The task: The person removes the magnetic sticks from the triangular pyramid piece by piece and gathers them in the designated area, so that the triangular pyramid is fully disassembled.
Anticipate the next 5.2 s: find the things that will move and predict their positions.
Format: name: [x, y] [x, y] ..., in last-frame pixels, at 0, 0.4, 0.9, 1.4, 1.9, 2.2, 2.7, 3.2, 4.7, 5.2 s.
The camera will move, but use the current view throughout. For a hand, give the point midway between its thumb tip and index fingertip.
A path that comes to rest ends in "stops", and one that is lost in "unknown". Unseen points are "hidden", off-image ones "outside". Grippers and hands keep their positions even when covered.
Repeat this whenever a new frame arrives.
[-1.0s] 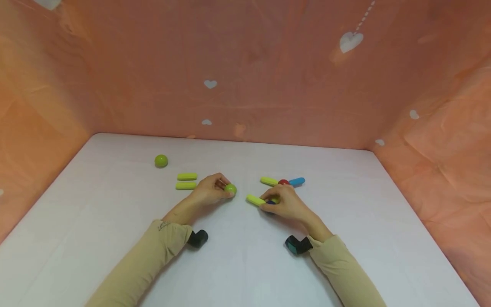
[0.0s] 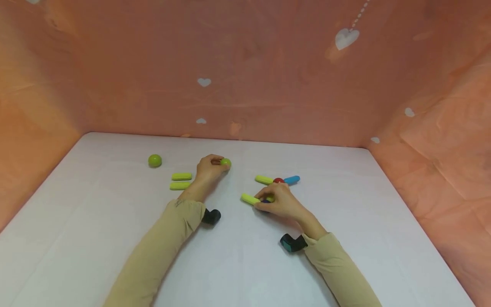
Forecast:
green ball: [226, 163] [226, 152] [224, 153] [222, 155] [228, 158] [209, 157] stops
yellow-green magnetic stick: [250, 200] [250, 199] [250, 200] [250, 199] [251, 199] [251, 199] [245, 199] [237, 198] [220, 205] [196, 206]
dark blue ball: [265, 204] [265, 204] [264, 204] [265, 204] [265, 204] [265, 204] [258, 203] [250, 205] [249, 199] [248, 199]
yellow-green magnetic stick: [270, 199] [270, 198] [270, 199] [270, 199] [271, 200] [270, 200] [265, 198] [257, 199] [260, 194] [260, 194]
yellow-green magnetic stick: [264, 180] [264, 180] [264, 179] [264, 180] [265, 180] [265, 180] [260, 180] [254, 179] [262, 177] [262, 177]
red ball: [278, 182] [279, 181] [278, 182] [278, 182] [279, 182] [279, 182] [274, 182] [268, 183] hidden hidden
light blue magnetic stick: [292, 180] [292, 180] [291, 179] [291, 180] [293, 180] [293, 180] [288, 181] [281, 182] [291, 188] [290, 188]
left hand: [223, 163] [222, 155] [221, 154] [220, 156] [219, 157] [217, 158] [223, 174] [229, 193] [213, 206] [191, 207]
right hand: [252, 204] [252, 204] [252, 204] [252, 204] [253, 204] [252, 204] [246, 203] [240, 204] [244, 198] [244, 199]

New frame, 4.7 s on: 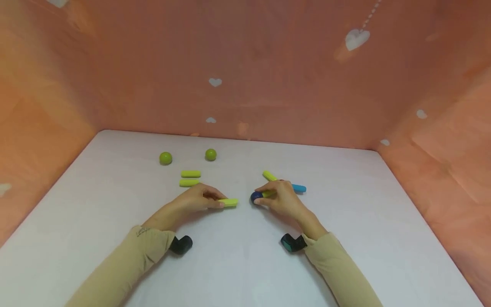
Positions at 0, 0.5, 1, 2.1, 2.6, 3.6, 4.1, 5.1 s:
yellow-green magnetic stick: [228, 203] [205, 204] [187, 196] [188, 191] stops
dark blue ball: [256, 198] [252, 197] [250, 201] [247, 201] [245, 200] [237, 193] [228, 191] [218, 192]
yellow-green magnetic stick: [268, 194] [267, 193] [267, 194] [267, 194] [265, 194] [259, 191] [254, 190] [256, 194]
yellow-green magnetic stick: [270, 177] [270, 177] [269, 177] [269, 177] [268, 177] [267, 178] [263, 177] [260, 183]
left hand: [221, 204] [200, 205] [182, 196] [180, 190] [181, 182] [236, 189] [239, 189] [234, 193]
right hand: [252, 197] [252, 197] [252, 197] [251, 197] [249, 196] [260, 191] [251, 190] [253, 194]

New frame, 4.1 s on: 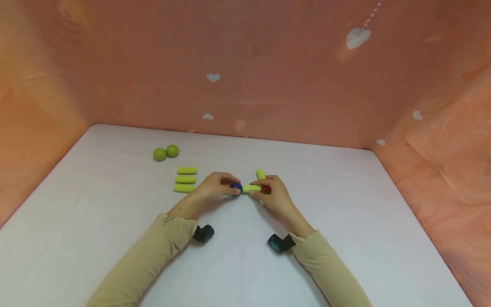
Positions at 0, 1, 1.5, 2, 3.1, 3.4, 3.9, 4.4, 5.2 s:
dark blue ball: [236, 189] [232, 192] [232, 172] [308, 193] stops
yellow-green magnetic stick: [252, 188] [254, 192] [254, 194] [254, 194] [256, 194] [255, 196] [253, 195] [249, 198] [197, 199]
left hand: [237, 188] [232, 192] [230, 170] [225, 157] [249, 194] [248, 198] [246, 196] [240, 200] [190, 200]
right hand: [249, 189] [251, 192] [251, 194] [251, 194] [254, 194] [256, 196] stops

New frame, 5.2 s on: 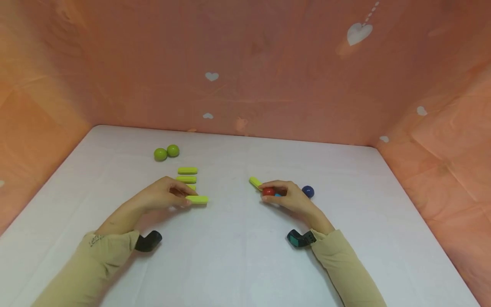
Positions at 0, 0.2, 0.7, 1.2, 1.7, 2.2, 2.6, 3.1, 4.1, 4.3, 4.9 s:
yellow-green magnetic stick: [197, 200] [187, 197] stops
yellow-green magnetic stick: [256, 183] [256, 183] [257, 183] [257, 183] [253, 188] [252, 192] [252, 194] [247, 192] [231, 201] [220, 200] [188, 202]
left hand: [191, 200] [181, 199] [180, 198] [180, 188] [225, 189] [243, 190] [244, 194] [240, 193] [223, 202] [212, 201] [182, 203]

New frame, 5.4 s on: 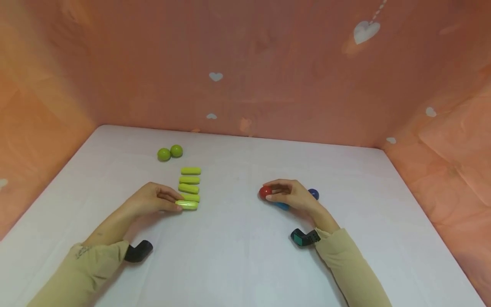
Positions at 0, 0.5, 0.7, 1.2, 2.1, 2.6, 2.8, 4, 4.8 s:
red ball: [265, 193] [266, 193] [266, 194] [264, 193] [256, 195] [253, 194] [251, 194] [241, 188] [248, 157]
light blue magnetic stick: [281, 206] [281, 206] [281, 206] [281, 204] [271, 197] stops
left hand: [179, 205] [179, 200] [179, 200] [177, 189] [223, 191] [248, 194] [250, 194] [239, 189] [245, 157]

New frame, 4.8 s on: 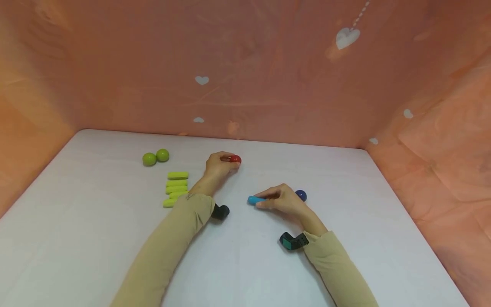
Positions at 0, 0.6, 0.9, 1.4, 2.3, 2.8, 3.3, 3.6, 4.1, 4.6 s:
light blue magnetic stick: [257, 200] [257, 201] [257, 201] [256, 201] [256, 201] [253, 202] [253, 204] [253, 204] [253, 205] [240, 203]
left hand: [233, 160] [234, 161] [233, 162] [230, 177] [245, 199] [241, 199] [242, 202] [245, 203] [246, 205] [231, 205]
right hand: [253, 202] [252, 203] [252, 203] [251, 203] [251, 204] [248, 204] [258, 205] [263, 206] stops

